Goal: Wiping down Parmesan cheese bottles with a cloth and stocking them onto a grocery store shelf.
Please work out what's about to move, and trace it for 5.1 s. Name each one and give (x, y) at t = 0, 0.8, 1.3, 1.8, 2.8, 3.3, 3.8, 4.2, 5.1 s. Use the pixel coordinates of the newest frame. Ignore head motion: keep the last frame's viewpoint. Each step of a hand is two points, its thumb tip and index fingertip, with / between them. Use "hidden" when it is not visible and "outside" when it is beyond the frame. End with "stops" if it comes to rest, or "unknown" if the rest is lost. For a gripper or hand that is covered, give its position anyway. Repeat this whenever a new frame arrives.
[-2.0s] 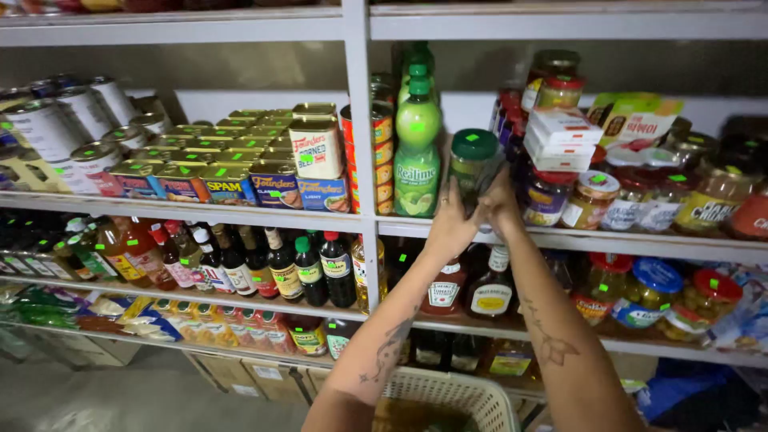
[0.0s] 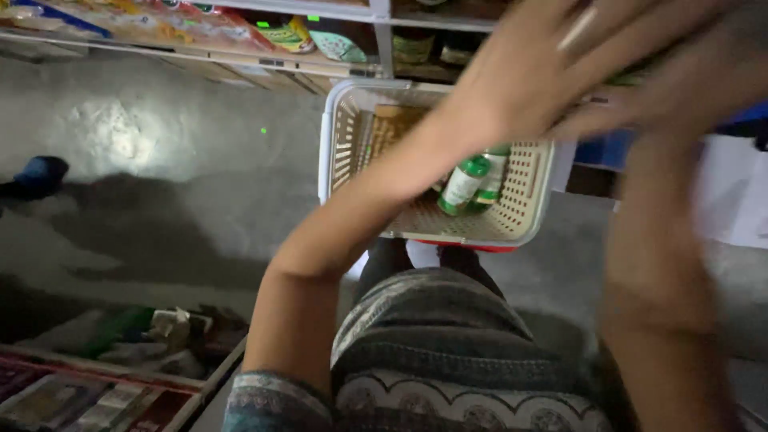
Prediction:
gray cloth: (708, 78) (498, 178) (502, 153) (752, 13) (596, 62) (495, 178) (612, 52) (541, 82) (525, 79)
green-lidded Parmesan cheese bottle: hidden (448, 152) (493, 104) (541, 78) (528, 30) (562, 34) (528, 73) (478, 59) (476, 24)
left hand: (643, 97)/(687, 14) (449, 172)/(432, 161) (486, 138)/(468, 117) (562, 150)/(532, 42) outside (569, 145)/outside (550, 155)/outside outside outside
right hand: (657, 59)/(595, 70) (503, 180)/(500, 176) (505, 99)/(536, 78) outside (594, 15)/outside (595, 54)/(527, 46) outside (514, 76)/(509, 38) (478, 115)/(536, 52)

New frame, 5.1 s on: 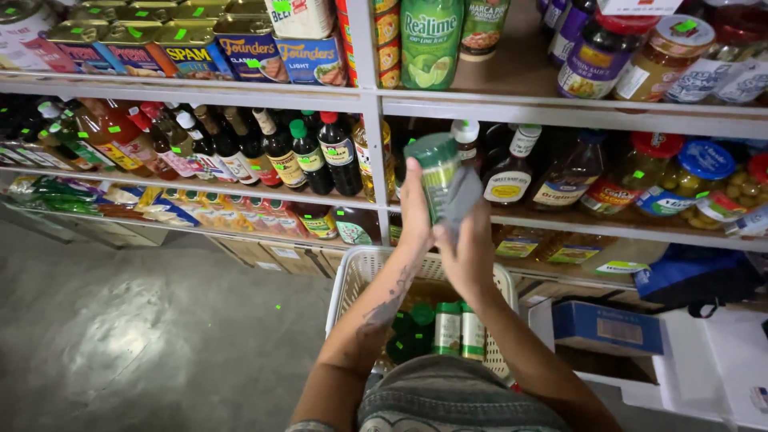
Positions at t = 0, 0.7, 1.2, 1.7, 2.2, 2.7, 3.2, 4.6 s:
gray cloth: (463, 202) (475, 192) (455, 201) (470, 185) (535, 180) (554, 29) (530, 19) (522, 22)
green-lidded Parmesan cheese bottle: (438, 180) (444, 199) (456, 174) (460, 185) (492, 132) outside outside outside
left hand: (417, 158)/(439, 161) (411, 158)/(449, 166) (453, 160)/(454, 159) (445, 153)/(463, 158) (512, 187)/(465, 123) (524, 31)/outside (496, 30)/outside (491, 40)/(481, 12)
right hand: (445, 217)/(466, 192) (469, 176)/(468, 158) (442, 209)/(457, 170) (449, 197)/(462, 155) (497, 193)/(510, 177) (506, 50)/(541, 12) (491, 46)/(534, 13) (496, 13)/outside

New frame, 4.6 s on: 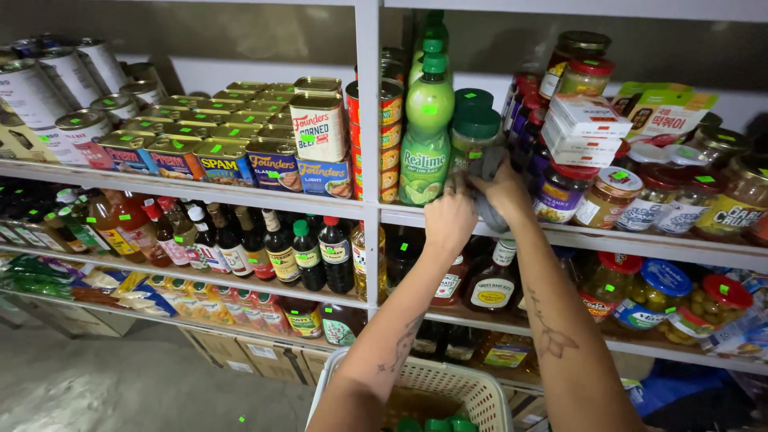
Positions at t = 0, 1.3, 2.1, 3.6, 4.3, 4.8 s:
gray cloth: (490, 186) (406, 420) outside (459, 365) (420, 358) (428, 333)
green-lidded Parmesan cheese bottle: (473, 142) hidden hidden (465, 209) stops
green-lidded Parmesan cheese bottle: hidden outside outside (427, 333) (412, 331) (417, 315)
left hand: (466, 199)/(457, 179) outside outside/(375, 422) (405, 326)/(409, 301) (409, 322)/(415, 306) (413, 315)/(412, 304)
right hand: (469, 179)/(497, 157) outside/(415, 410) outside/(393, 428) (460, 330)/(447, 319) (426, 354)/(431, 319) (413, 341)/(431, 308)

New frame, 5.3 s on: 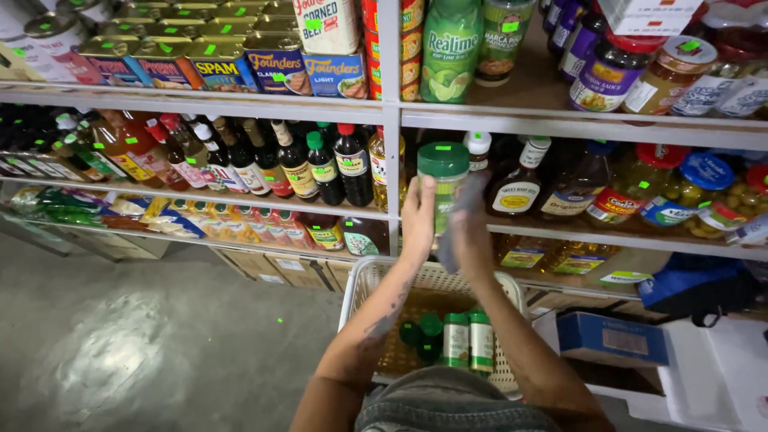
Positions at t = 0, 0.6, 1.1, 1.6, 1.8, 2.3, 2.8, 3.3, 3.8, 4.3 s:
gray cloth: (462, 218) (481, 215) (498, 179) (445, 222) (489, 169) (560, 134) (559, 54) (560, 45) stops
green-lidded Parmesan cheese bottle: (443, 190) (434, 191) (455, 208) (445, 189) (462, 203) (612, 34) outside outside outside outside
left hand: (438, 175)/(429, 173) (387, 184)/(429, 171) (450, 209)/(452, 189) (442, 179)/(439, 182) (441, 181)/(450, 179) (574, 98)/(534, 29) (527, 58)/(493, 33) (517, 52)/(495, 24) (512, 40)/(504, 16) (526, 55)/(521, 19)
right hand: (455, 210)/(467, 189) (497, 181)/(482, 183) (499, 179)/(501, 176) (429, 233)/(448, 187) (474, 189)/(485, 154) (542, 113)/(576, 86) (518, 65)/(560, 16) (522, 50)/(559, 19) (540, 26)/(552, 29) (528, 37)/(547, 21)

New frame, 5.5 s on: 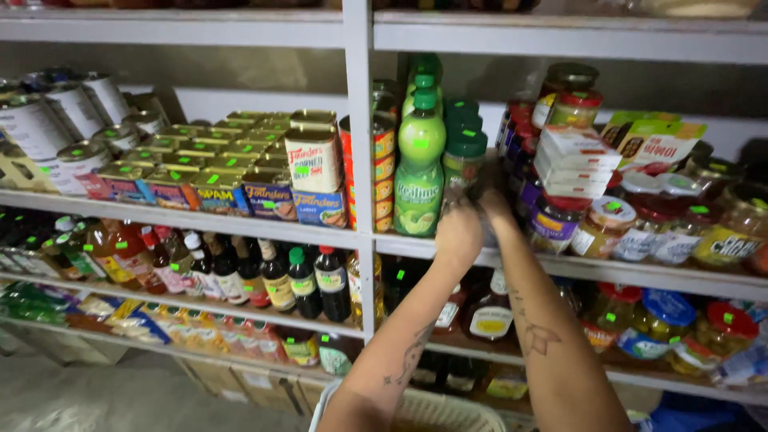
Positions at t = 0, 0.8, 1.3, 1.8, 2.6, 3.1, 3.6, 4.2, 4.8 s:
gray cloth: (485, 198) (487, 327) outside outside (408, 383) (461, 394) (461, 397) (474, 421) (450, 395)
green-lidded Parmesan cheese bottle: (463, 161) hidden hidden hidden (465, 194) stops
green-lidded Parmesan cheese bottle: hidden hidden outside outside (421, 352) (439, 366) (446, 356) (445, 373) (435, 355)
left hand: (467, 220)/(464, 216) (469, 340)/(460, 310) outside outside/(370, 424) (395, 333)/(414, 327) (442, 355)/(439, 325) (452, 353)/(440, 325) (426, 341)/(424, 316) (436, 349)/(433, 329)
right hand: (463, 200)/(478, 175) (494, 347)/(487, 332) outside outside/(380, 419) (390, 403)/(385, 380) (449, 356)/(451, 332) (455, 376)/(476, 342) (464, 351)/(447, 343) (447, 359)/(453, 331)

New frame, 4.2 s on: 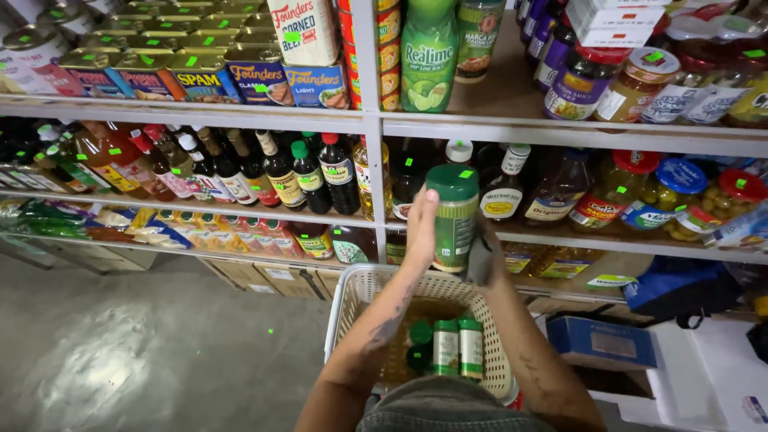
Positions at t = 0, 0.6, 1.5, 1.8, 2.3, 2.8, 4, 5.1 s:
gray cloth: (479, 254) (458, 235) (477, 238) (458, 231) (478, 227) (462, 218) (467, 241) (453, 224)
green-lidded Parmesan cheese bottle: (452, 218) (442, 207) (439, 220) (443, 211) (427, 211) (436, 212) (443, 197) (432, 189)
left hand: (436, 185)/(432, 170) (444, 196)/(440, 184) (420, 188)/(435, 188) (449, 195)/(426, 189) (390, 181)/(431, 189) (428, 189)/(442, 193) (426, 168)/(430, 153) (448, 188)/(430, 168)
right hand: (471, 196)/(454, 195) (455, 203)/(460, 181) (462, 199)/(443, 189) (463, 203)/(468, 185) (474, 218)/(477, 207) (454, 212)/(462, 184) (481, 190)/(467, 166) (452, 194)/(468, 175)

